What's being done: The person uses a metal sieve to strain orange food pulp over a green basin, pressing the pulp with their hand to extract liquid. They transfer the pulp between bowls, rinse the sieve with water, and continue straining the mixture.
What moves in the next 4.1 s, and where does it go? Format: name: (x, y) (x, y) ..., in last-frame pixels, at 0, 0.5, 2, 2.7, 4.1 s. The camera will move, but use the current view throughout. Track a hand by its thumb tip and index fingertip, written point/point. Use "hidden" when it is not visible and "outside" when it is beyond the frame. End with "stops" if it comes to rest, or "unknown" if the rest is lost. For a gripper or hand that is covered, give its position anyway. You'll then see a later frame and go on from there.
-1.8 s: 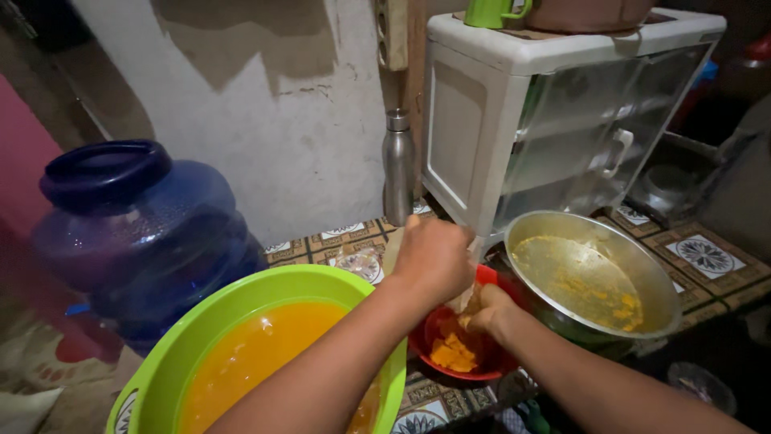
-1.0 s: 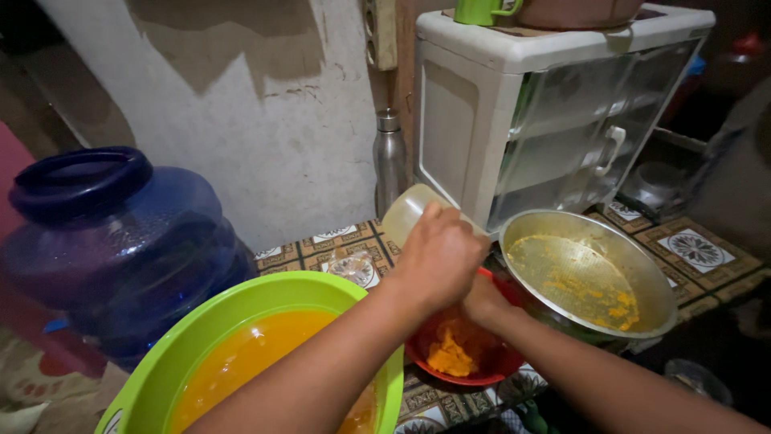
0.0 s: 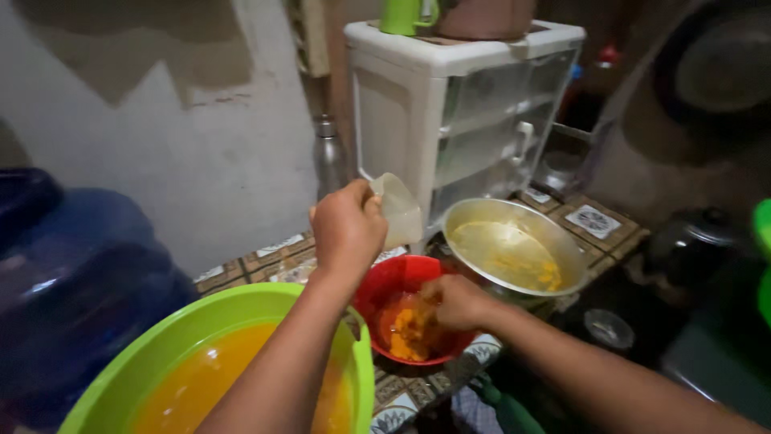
translucent plastic measuring cup: (398, 211) (611, 195) outside outside (406, 193)
left hand: (380, 198)/(379, 199) (581, 168)/(569, 170) outside outside/(763, 161) (374, 174)/(370, 182)
right hand: (435, 300)/(425, 289) outside outside (616, 338)/(597, 325) (443, 261)/(438, 255)

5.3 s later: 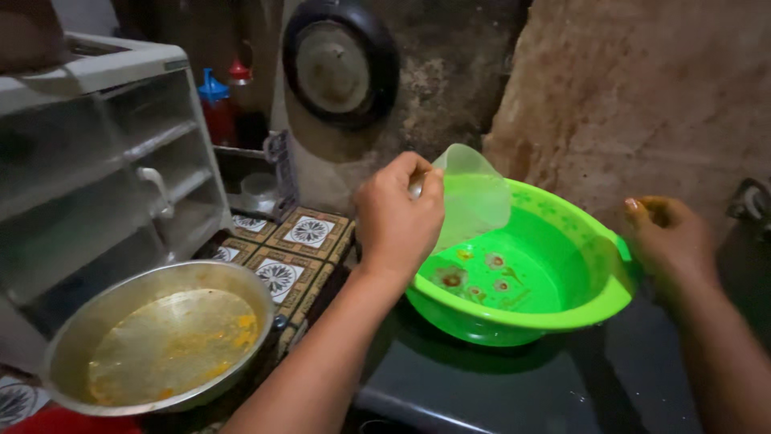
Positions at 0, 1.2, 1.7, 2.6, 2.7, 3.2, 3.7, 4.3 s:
translucent plastic measuring cup: (469, 197) (462, 199) (433, 174) (210, 294) (152, 338) outside outside outside
left hand: (434, 168)/(429, 173) (425, 170)/(418, 178) (386, 159)/(371, 173) (197, 266)/(161, 269) (150, 298)/(116, 303) outside outside outside
right hand: (634, 207)/(641, 207) (628, 203)/(632, 212) (650, 188)/(643, 202) (426, 188)/(403, 194) (390, 197)/(368, 208) (211, 270)/(203, 283) (186, 300)/(180, 315) (186, 303)/(187, 322)

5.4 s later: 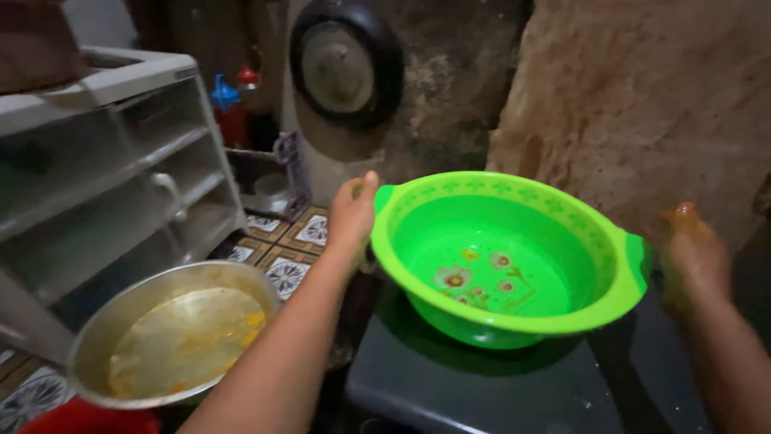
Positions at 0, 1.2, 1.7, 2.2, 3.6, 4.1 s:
green basin with flower print: (500, 257) (436, 270) outside hidden outside outside
left hand: (370, 176)/(366, 183) (256, 212)/(287, 216) outside unknown
right hand: (688, 209)/(665, 220) (616, 157)/(559, 172) (357, 243)/(322, 266) (114, 419)/outside outside outside

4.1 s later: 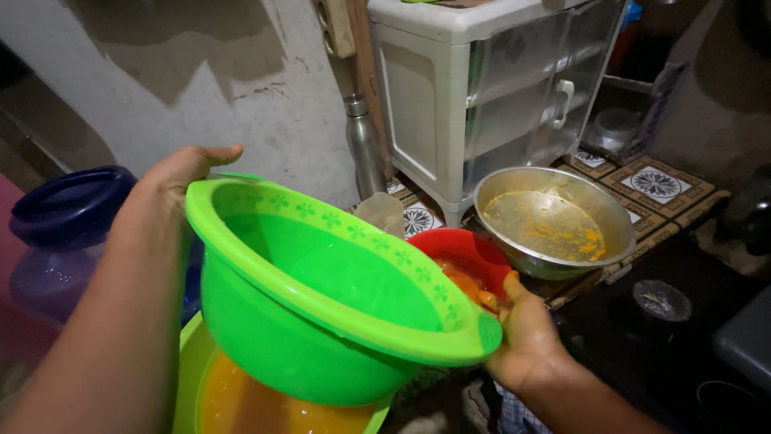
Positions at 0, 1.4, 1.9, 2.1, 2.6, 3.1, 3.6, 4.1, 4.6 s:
green basin with flower print: (335, 287) (333, 277) (337, 274) (337, 274) (344, 272) (347, 270) (351, 265) stops
left hand: (239, 148)/(246, 182) (252, 130)/(231, 161) (258, 124)/(245, 152) (260, 123)/(244, 150) (268, 119)/(249, 146) (276, 116)/(251, 146) (285, 108)/(257, 135) (290, 105)/(266, 127) (233, 111)/(243, 140)
right hand: (509, 273)/(473, 270) (500, 286)/(456, 292) (502, 286)/(462, 294) (503, 287)/(461, 300) (502, 289)/(462, 298) (502, 291)/(459, 307) (501, 295)/(457, 311) (499, 296)/(456, 311) (536, 255)/(492, 264)

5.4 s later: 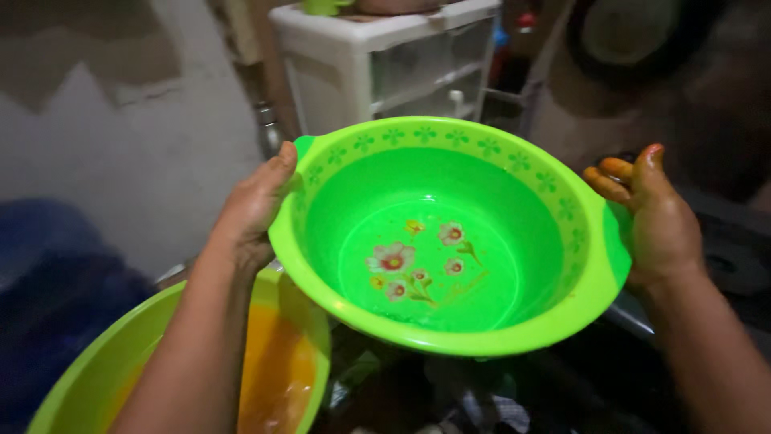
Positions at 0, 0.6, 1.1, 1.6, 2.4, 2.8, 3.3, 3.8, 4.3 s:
green basin with flower print: (443, 235) (762, 228) outside outside outside outside hidden hidden hidden
left hand: (289, 143)/(317, 160) (552, 128)/(569, 142) (654, 136)/(660, 157) (669, 146)/(649, 161) (533, 210)/(506, 198) (340, 273)/(312, 249) (311, 299)/(283, 267) (332, 329)/(282, 275) (334, 321)/(284, 270)
right hand: (660, 148)/(602, 163) outside outside outside unknown

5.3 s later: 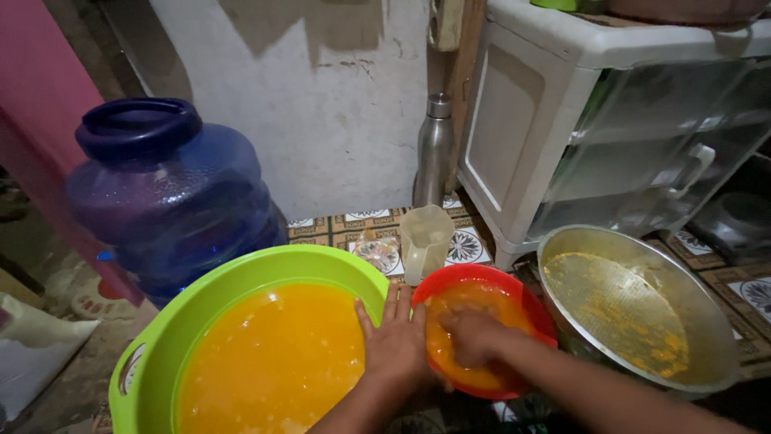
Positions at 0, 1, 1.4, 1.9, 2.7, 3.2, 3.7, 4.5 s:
round metal sieve: (636, 307) (636, 307) (636, 307) (636, 307) (636, 307) (636, 307) (627, 304) (341, 286)
left hand: (448, 391)/(418, 299) (447, 392)/(418, 303) (447, 394)/(417, 304) (449, 395)/(418, 304) (446, 394)/(416, 302) (552, 294)/(507, 274) (552, 288)/(553, 286) (272, 345)/(274, 323)
right hand: (458, 359)/(445, 325) (460, 352)/(446, 338) (468, 356)/(450, 321) (509, 380)/(502, 376) (472, 350)/(458, 325) (494, 341)/(479, 332) (519, 357)/(500, 337) (456, 275)/(454, 278)

